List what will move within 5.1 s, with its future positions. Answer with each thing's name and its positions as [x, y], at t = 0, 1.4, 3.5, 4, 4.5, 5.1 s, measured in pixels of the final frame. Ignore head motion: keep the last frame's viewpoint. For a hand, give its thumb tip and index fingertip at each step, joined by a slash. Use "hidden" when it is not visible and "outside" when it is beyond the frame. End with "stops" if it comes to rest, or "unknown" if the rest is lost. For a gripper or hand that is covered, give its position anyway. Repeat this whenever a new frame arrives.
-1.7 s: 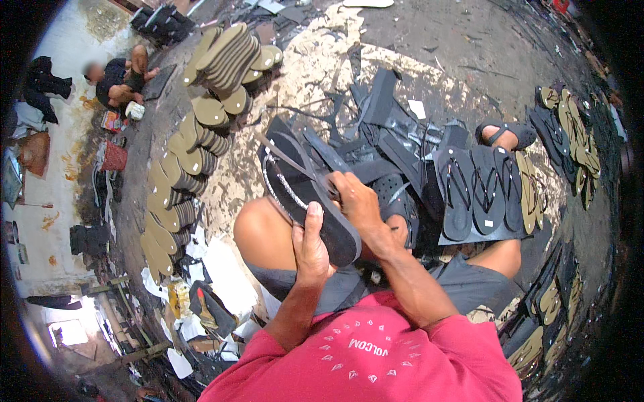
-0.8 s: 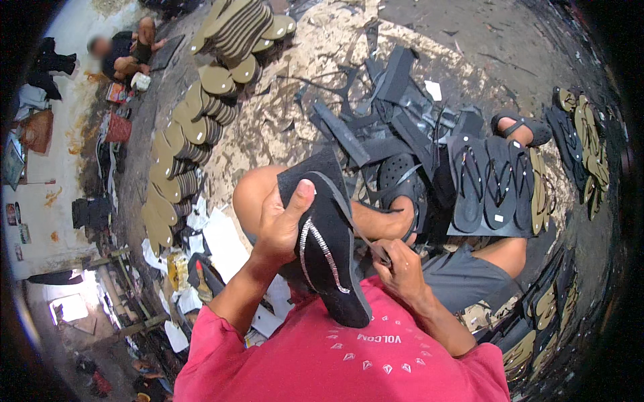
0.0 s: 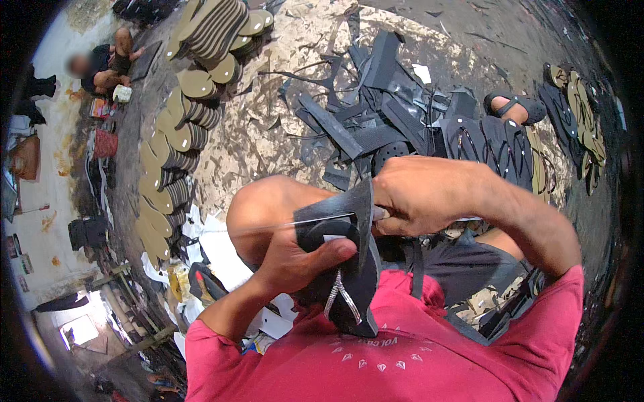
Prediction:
long knife with wooden handle: [327, 218] [347, 173] hidden [386, 146] [316, 194] [467, 120]
black flip-flop with silver straps: [344, 269] [317, 190] hidden hidden hidden hidden
black flip-flop with round sticker: [463, 146] [463, 146] [490, 189] [369, 237] [357, 251] [346, 163]
left hand: [354, 246]/[351, 230] [326, 202]/[360, 189] [436, 192]/[429, 194] [324, 163]/[333, 163] [330, 220]/[333, 213] [362, 201]/[370, 163]
right hand: [375, 225]/[372, 216] [387, 201]/[389, 183] [451, 130]/[449, 120] [389, 236]/[402, 207] [374, 229]/[378, 205] [429, 178]/[428, 162]

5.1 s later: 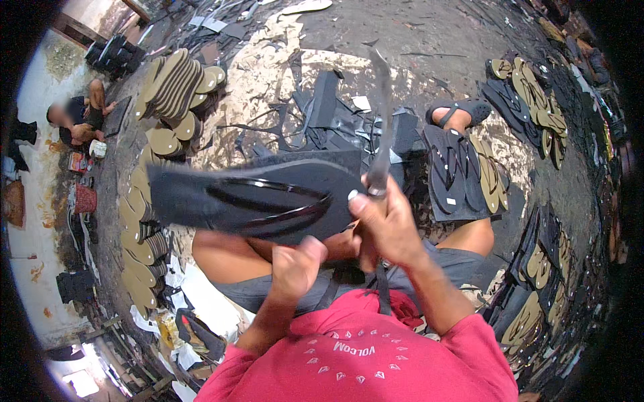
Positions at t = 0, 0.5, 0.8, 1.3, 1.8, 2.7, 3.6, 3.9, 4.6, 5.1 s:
long knife with wooden handle: [383, 141] [324, 226] [290, 221] [254, 214] [274, 145] [266, 255] [289, 190] [316, 224] [411, 163] [494, 232]
black flip-flop with round sticker: [257, 199] [275, 224] [272, 230] [271, 236] [295, 252] [300, 297] [251, 188] [256, 209] [472, 122] [539, 97]
left hand: [295, 229]/[302, 197] [276, 240]/[283, 223] [275, 249]/[284, 237] [279, 261]/[280, 255] [257, 237]/[275, 222] [286, 262]/[293, 259] [265, 207]/[280, 192] [272, 222]/[284, 211] [320, 189]/[336, 178] [427, 167]/[430, 166]
right hand: [354, 199]/[356, 186] [366, 260]/[365, 245] [335, 250]/[333, 230] [295, 225]/[295, 214] [280, 217]/[287, 196] [326, 250]/[316, 236] [334, 237]/[329, 205] [352, 248]/[345, 230] [400, 165]/[386, 179] [467, 253]/[471, 242]

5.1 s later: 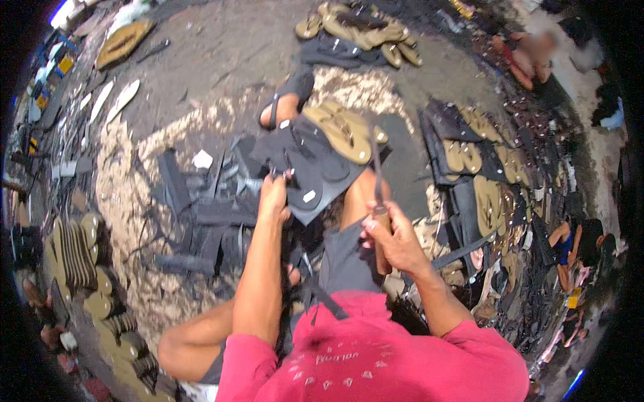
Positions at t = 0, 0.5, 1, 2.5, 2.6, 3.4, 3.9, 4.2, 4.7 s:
long knife with wooden handle: [378, 181] [327, 252] hidden [227, 309] [224, 313] [221, 191] [243, 289] [214, 305] [134, 248]
black flip-flop with rectangular label: [294, 173] [265, 226] [259, 226] [224, 361] [224, 360] [159, 291] [180, 315] [184, 317] [196, 316]
rubber sheet with black and tan flip-flops: [327, 151] [301, 175] [299, 169] [277, 168] stops
left hand: [285, 172]/[288, 167] [259, 206]/[263, 207] [258, 214]/[262, 214] [210, 338]/[227, 322] [216, 338]/[228, 321] [221, 306]/[223, 280] [185, 317]/[189, 300] [202, 320]/[203, 307] [229, 321]/[221, 312]
right hand: [366, 221]/[365, 205] [339, 276]/[346, 262] [302, 244]/[298, 233] [271, 290]/[248, 286] [272, 291]/[248, 287] [227, 253]/[232, 239] [280, 287]/[263, 277] [259, 293]/[246, 284] [148, 270]/[150, 268]

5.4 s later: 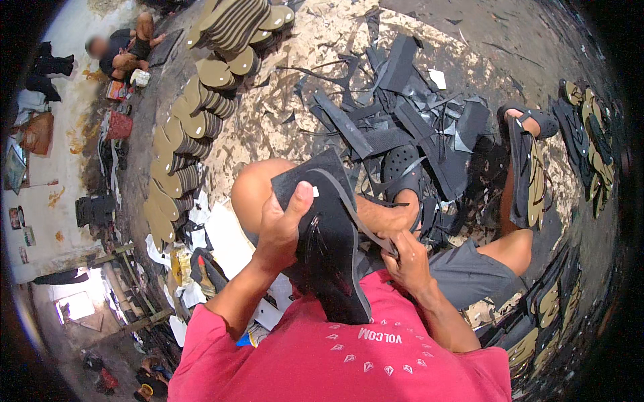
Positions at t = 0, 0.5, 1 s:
long knife with wooden handle: [362, 227] [301, 194] [354, 190]
black flip-flop with rectangular label: [327, 246] [333, 253] [357, 250]
left hand: [305, 185]/[316, 178] [331, 220]/[339, 208] [340, 242]/[353, 199]
right hand: [380, 250]/[382, 230] [371, 219]/[366, 194] [410, 205]/[402, 193]

